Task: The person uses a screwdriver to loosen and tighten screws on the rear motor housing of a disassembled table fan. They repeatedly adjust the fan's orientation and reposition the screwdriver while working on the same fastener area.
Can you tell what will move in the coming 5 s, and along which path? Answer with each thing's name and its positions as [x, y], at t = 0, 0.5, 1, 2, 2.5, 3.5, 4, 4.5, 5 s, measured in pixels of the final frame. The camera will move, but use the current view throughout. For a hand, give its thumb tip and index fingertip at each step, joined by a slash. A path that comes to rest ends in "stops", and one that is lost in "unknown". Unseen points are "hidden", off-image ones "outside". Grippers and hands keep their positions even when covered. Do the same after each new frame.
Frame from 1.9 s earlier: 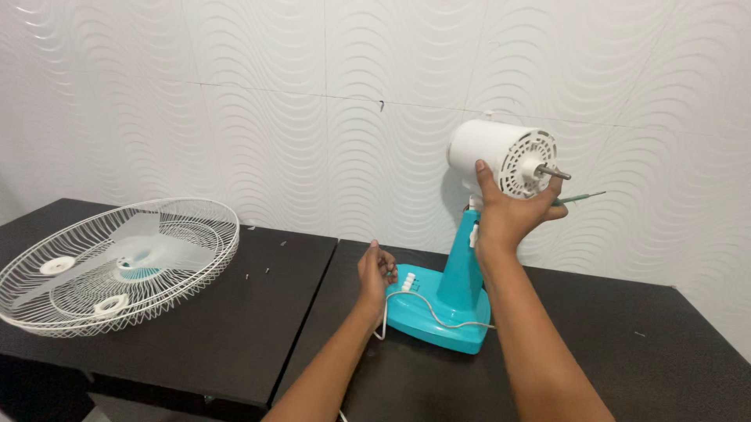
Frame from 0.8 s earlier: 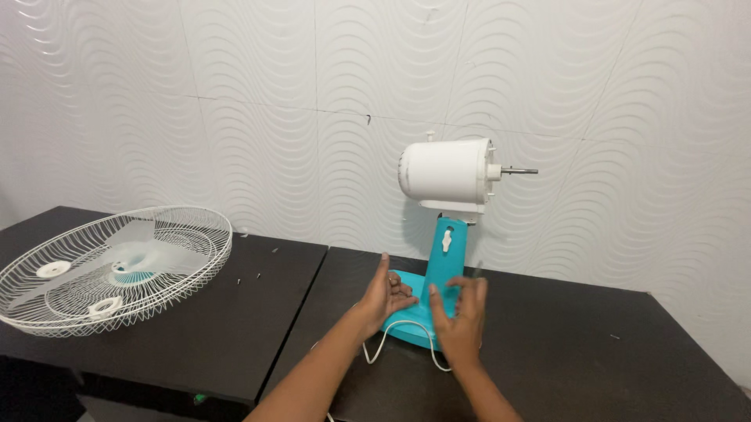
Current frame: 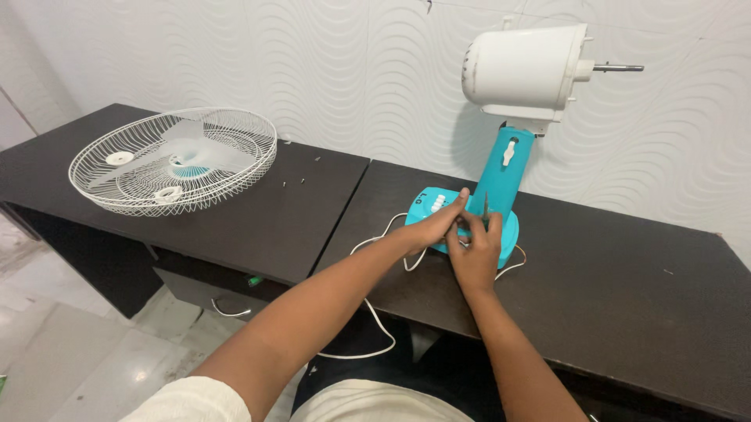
teal and white table fan body: [509, 150] [509, 150] [509, 150] [512, 164] [501, 161] [493, 168] stops
green screwdriver: [486, 211] [493, 213] [512, 223] [488, 226] [508, 227] [509, 231] [507, 231] [508, 229] [529, 220]
left hand: [468, 192]/[480, 216] [463, 196]/[485, 221] [504, 132]/[452, 100] [561, 146]/[514, 57] [540, 142]/[486, 81] [492, 46]/[531, 86] [499, 39]/[547, 76] stops
right hand: [453, 223]/[461, 209] [456, 226]/[466, 221] [465, 231]/[473, 231] [454, 240]/[461, 241] [474, 241]/[481, 244] [475, 243]/[479, 244] [474, 241]/[476, 244] [475, 242]/[477, 244] [516, 214]/[503, 215]

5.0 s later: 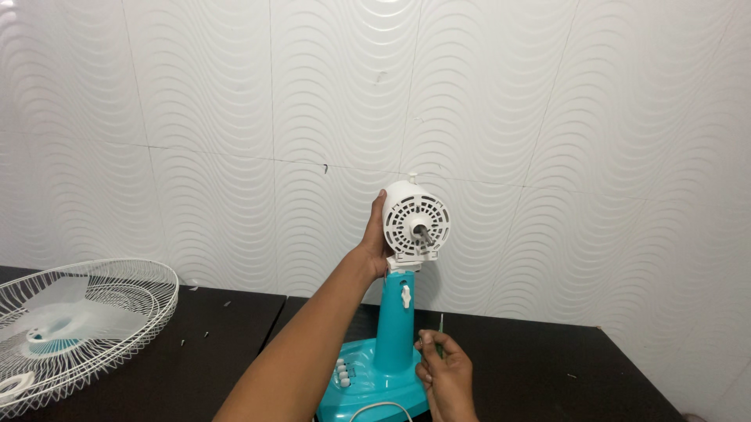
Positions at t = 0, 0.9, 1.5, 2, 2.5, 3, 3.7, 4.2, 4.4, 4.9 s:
green screwdriver: [440, 336] [469, 371] [462, 365] [470, 323] [485, 253] [476, 232] [480, 227] [481, 227] [479, 225] [449, 235]
small metal screw: hidden hidden hidden [441, 321] [448, 254] [439, 236] [438, 235] [440, 233] [437, 235] hidden
left hand: [380, 190]/[423, 211] [384, 189]/[424, 213] [383, 189]/[421, 214] [386, 191]/[426, 214] [382, 192]/[422, 213] [385, 188]/[426, 214] [423, 263]/[382, 198] [435, 266]/[403, 192] [433, 270]/[403, 190] [436, 257]/[404, 193]
right hand: [427, 332]/[417, 335] [458, 366]/[450, 371] [447, 368]/[444, 364] [441, 330]/[442, 319] [448, 264]/[449, 254] [438, 245]/[441, 233] [438, 239]/[443, 235] [437, 238]/[443, 234] [435, 239]/[442, 235] [413, 249]/[414, 244]

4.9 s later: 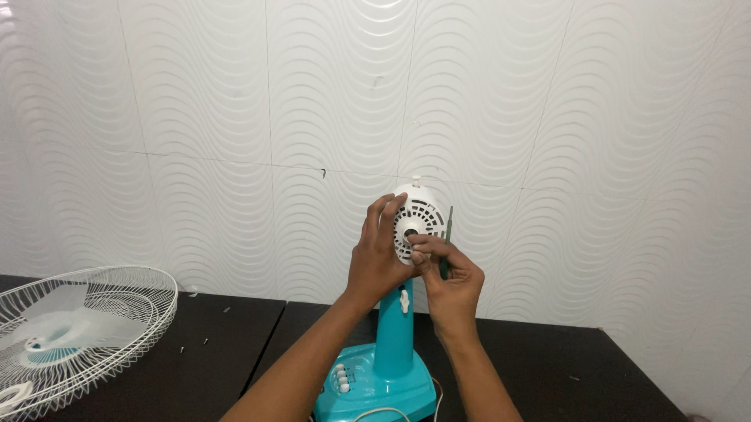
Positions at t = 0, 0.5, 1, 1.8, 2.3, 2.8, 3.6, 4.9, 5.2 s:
green screwdriver: [447, 238] [441, 239] [440, 243] [443, 241] [463, 236] [481, 242] [468, 241] [452, 230] [454, 228]
small metal screw: hidden hidden hidden hidden hidden [443, 238] [430, 246] [411, 242] [414, 237]
left hand: [435, 260]/[402, 197] [419, 253]/[404, 189] [409, 259]/[413, 194] [417, 255]/[415, 192] [443, 259]/[417, 192] [437, 266]/[408, 193] [425, 273]/[393, 195] [404, 250]/[411, 198] [413, 277]/[410, 209]
right hand: [412, 252]/[413, 247] [403, 260]/[405, 253] [403, 265]/[405, 260] [405, 263]/[408, 259] [428, 253]/[429, 250] [442, 246]/[444, 239] [431, 253]/[433, 246] [412, 250]/[414, 242] [415, 244]/[416, 240]

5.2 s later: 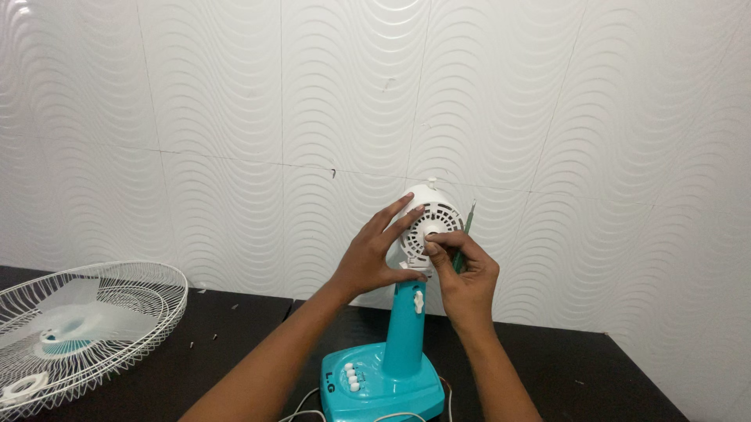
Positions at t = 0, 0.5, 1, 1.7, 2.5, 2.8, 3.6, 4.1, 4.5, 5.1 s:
green screwdriver: [466, 231] [470, 230] [469, 229] [486, 220] [469, 204] [467, 200] [469, 193] [472, 196] [469, 197] [465, 197]
small metal screw: [426, 239] [432, 240] [429, 240] [447, 223] [431, 219] stops
left hand: [424, 279]/[422, 211] [430, 276]/[420, 208] [427, 282]/[419, 201] [424, 276]/[416, 202] [421, 273]/[415, 201] [424, 271]/[411, 199] [425, 274]/[416, 201] [425, 276]/[415, 202] [381, 216]/[377, 210] [389, 208]/[431, 225]
right hand: [426, 246]/[427, 242] [432, 245]/[434, 239] [429, 247]/[431, 240] [448, 228]/[449, 223] [437, 223]/[437, 216] [433, 221]/[435, 215] stops

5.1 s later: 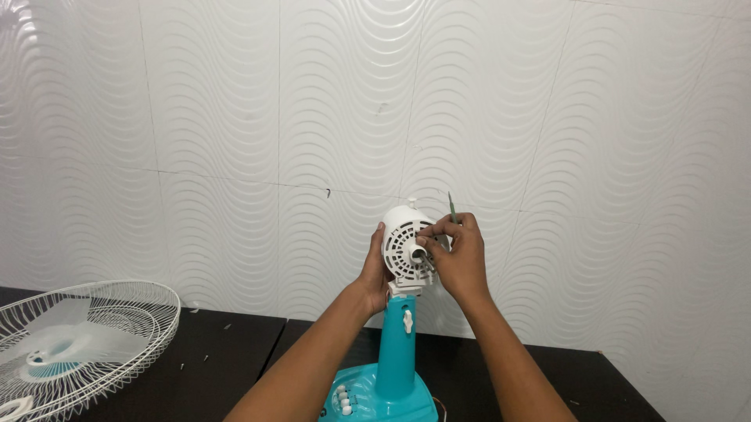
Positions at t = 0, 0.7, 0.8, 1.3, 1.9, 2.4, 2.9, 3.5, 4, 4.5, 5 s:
green screwdriver: [453, 213] [452, 212] [455, 210] [466, 206] [459, 213] [455, 211] [452, 208] [448, 207] [449, 208] [447, 208] [455, 214]
right hand: [418, 240]/[424, 235] [424, 240]/[427, 237] [426, 237]/[430, 234] [430, 236]/[436, 232] [425, 241]/[429, 238] [422, 240]/[429, 235] [420, 240]/[427, 236] [418, 239]/[426, 219] [418, 241]/[423, 216] [418, 238]/[424, 215] [457, 224]/[471, 202]

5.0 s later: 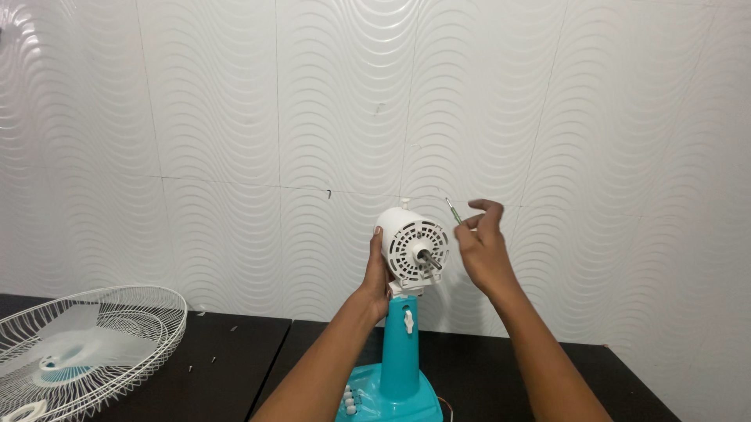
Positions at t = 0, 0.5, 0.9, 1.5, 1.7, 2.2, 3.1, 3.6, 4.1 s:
green screwdriver: [458, 217] [454, 247] [450, 248] [444, 247] [444, 244] [442, 245] stops
right hand: [459, 226]/[474, 204] [447, 252]/[446, 241] [442, 251]/[442, 247] [435, 253]/[446, 240] [435, 248]/[443, 241] [442, 255]/[451, 244] [445, 252]/[468, 260] [456, 252]/[454, 245] [456, 251]/[459, 246]

